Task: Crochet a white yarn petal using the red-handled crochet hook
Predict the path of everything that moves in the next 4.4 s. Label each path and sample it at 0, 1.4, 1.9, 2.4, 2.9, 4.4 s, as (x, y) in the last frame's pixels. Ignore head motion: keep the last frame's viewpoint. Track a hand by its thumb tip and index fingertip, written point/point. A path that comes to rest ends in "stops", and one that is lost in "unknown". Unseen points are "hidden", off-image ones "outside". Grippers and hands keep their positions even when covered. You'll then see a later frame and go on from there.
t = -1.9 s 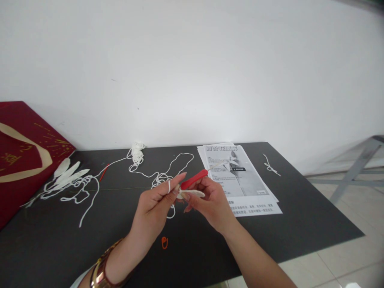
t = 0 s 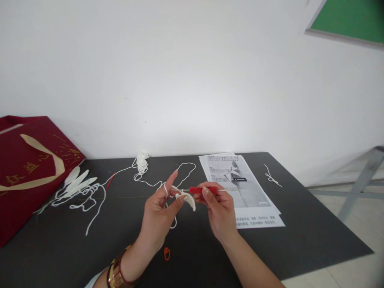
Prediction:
red-handled crochet hook: (202, 191) (215, 192) (220, 196) (222, 202) (216, 217) (217, 202)
white crocheted petal with working yarn: (188, 199) (192, 217) (190, 214) (189, 210) (187, 203) (189, 198)
left hand: (186, 194)/(175, 171) (188, 208)/(186, 184) (188, 206)/(185, 182) (186, 202)/(181, 180) (183, 198)/(177, 177) (185, 196)/(175, 174)
right hand: (204, 188)/(201, 187) (219, 185)/(217, 190) (224, 192)/(220, 195) (224, 201)/(220, 200) (213, 217)/(206, 214) (214, 197)/(211, 202)

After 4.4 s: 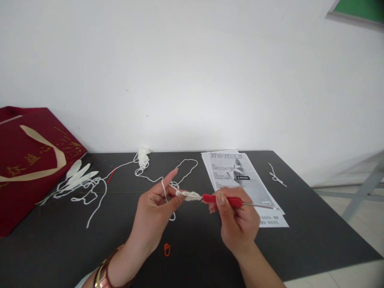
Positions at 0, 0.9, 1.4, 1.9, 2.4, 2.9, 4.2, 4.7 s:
red-handled crochet hook: (221, 200) (201, 216) (196, 218) (198, 213) (205, 217) (224, 203) (209, 187) (205, 193)
white crocheted petal with working yarn: (190, 195) (189, 190) (186, 185) (188, 184) (186, 182) (191, 199) (188, 195) (185, 190)
left hand: (186, 193)/(177, 170) (183, 189)/(172, 168) (178, 189)/(171, 168) (178, 188)/(165, 163) (178, 186)/(165, 161) (185, 198)/(182, 170) (186, 189)/(184, 173) (186, 188)/(173, 166)
right hand: (218, 196)/(214, 201) (195, 219)/(189, 212) (191, 221)/(185, 219) (197, 218)/(187, 212) (201, 215)/(194, 209) (220, 204)/(215, 201) (209, 181)/(204, 183) (201, 191)/(197, 188)

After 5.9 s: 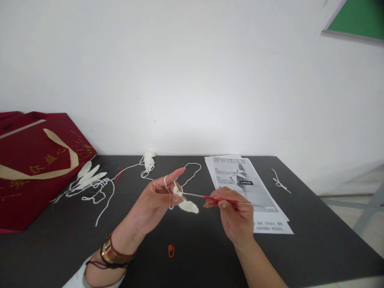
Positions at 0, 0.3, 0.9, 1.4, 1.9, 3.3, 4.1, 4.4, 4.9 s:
red-handled crochet hook: (220, 200) (222, 198) (210, 191) (203, 211) (219, 200) (211, 190) (206, 192) (210, 188) (198, 209)
white crocheted petal with working yarn: (188, 206) (187, 211) (190, 194) (196, 194) (191, 201) (194, 198) (192, 200) (192, 194) (196, 193)
left hand: (182, 197)/(183, 170) (182, 204)/(185, 174) (190, 196)/(187, 174) (191, 192)/(184, 170) (184, 195)/(185, 169) (195, 198)/(194, 178) (193, 199)/(195, 181) (193, 194)/(187, 172) (190, 192)/(184, 173)
right hand: (220, 201)/(216, 197) (223, 195)/(218, 194) (212, 187)/(206, 186) (200, 216)/(194, 206) (217, 199)/(213, 195) (213, 184)/(207, 185) (206, 186)/(200, 188) (211, 185)/(205, 185) (196, 211)/(189, 203)

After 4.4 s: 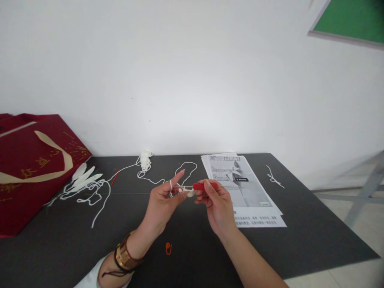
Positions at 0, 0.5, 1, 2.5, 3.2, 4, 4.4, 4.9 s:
red-handled crochet hook: (205, 186) (193, 205) (206, 187) (222, 197) (219, 191) (218, 190) stops
white crocheted petal with working yarn: (188, 192) (192, 190) (188, 195) (192, 202) (193, 203) (193, 204) (194, 206) (195, 208)
left hand: (189, 191)/(182, 171) (186, 190)/(180, 171) (187, 194)/(185, 173) (190, 200)/(186, 178) (190, 199)/(185, 177) (190, 200)/(185, 177) (191, 203)/(186, 177) (192, 204)/(187, 179)
right hand: (206, 182)/(201, 183) (192, 208)/(184, 200) (208, 183)/(203, 184) (220, 194)/(214, 196) (221, 186)/(215, 190) (219, 182)/(215, 189) (216, 181)/(211, 188) (218, 180)/(214, 186)

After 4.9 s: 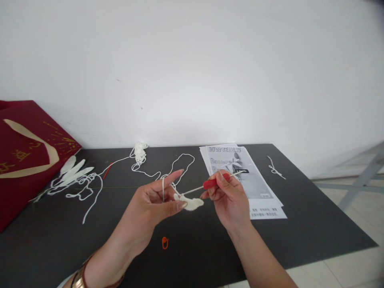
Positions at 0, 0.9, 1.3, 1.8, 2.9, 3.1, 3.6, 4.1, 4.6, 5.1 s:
red-handled crochet hook: (216, 182) (221, 185) (214, 185) (201, 187) (207, 182) (210, 183) (209, 183) (216, 183) (220, 188) (224, 192)
white crocheted petal with working yarn: (191, 203) (191, 202) (187, 196) (179, 187) (191, 203) (187, 197) (192, 202) (195, 219) (193, 219) (192, 216)
left hand: (188, 200)/(182, 171) (187, 197)/(183, 170) (188, 195)/(180, 167) (188, 188)/(184, 167) (190, 203)/(191, 178) (188, 198)/(186, 169) (190, 205)/(189, 172) (191, 216)/(192, 179) (191, 217)/(190, 181) (191, 215)/(188, 181)
right hand: (217, 173)/(213, 179) (222, 178)/(215, 185) (213, 179)/(208, 183) (194, 186)/(194, 187) (207, 174)/(206, 182) (210, 177)/(207, 183) (209, 176)/(210, 183) (216, 176)/(216, 185) (220, 180)/(219, 189) (223, 189)/(219, 195)

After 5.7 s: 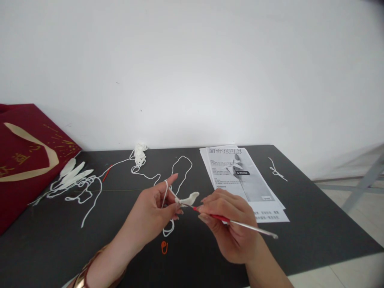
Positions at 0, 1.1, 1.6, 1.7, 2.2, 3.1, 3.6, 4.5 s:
red-handled crochet hook: (216, 217) (192, 217) (192, 218) (193, 215) (195, 215) (205, 199) (190, 215) (192, 216)
white crocheted petal with working yarn: (188, 199) (185, 182) (184, 179) (184, 179) (183, 179) (177, 185) (177, 186) (181, 185)
left hand: (187, 206)/(179, 174) (179, 184)/(168, 162) (177, 184)/(171, 161) (175, 184)/(170, 160) (176, 182)/(172, 160) (174, 188)/(171, 157) (176, 187)/(165, 155) (174, 187)/(169, 157)
right hand: (202, 215)/(196, 217) (185, 216)/(179, 209) (183, 217)/(180, 216) (186, 216)/(181, 213) (187, 215)/(181, 212) (199, 200)/(195, 195) (187, 220)/(178, 210) (188, 220)/(175, 208)

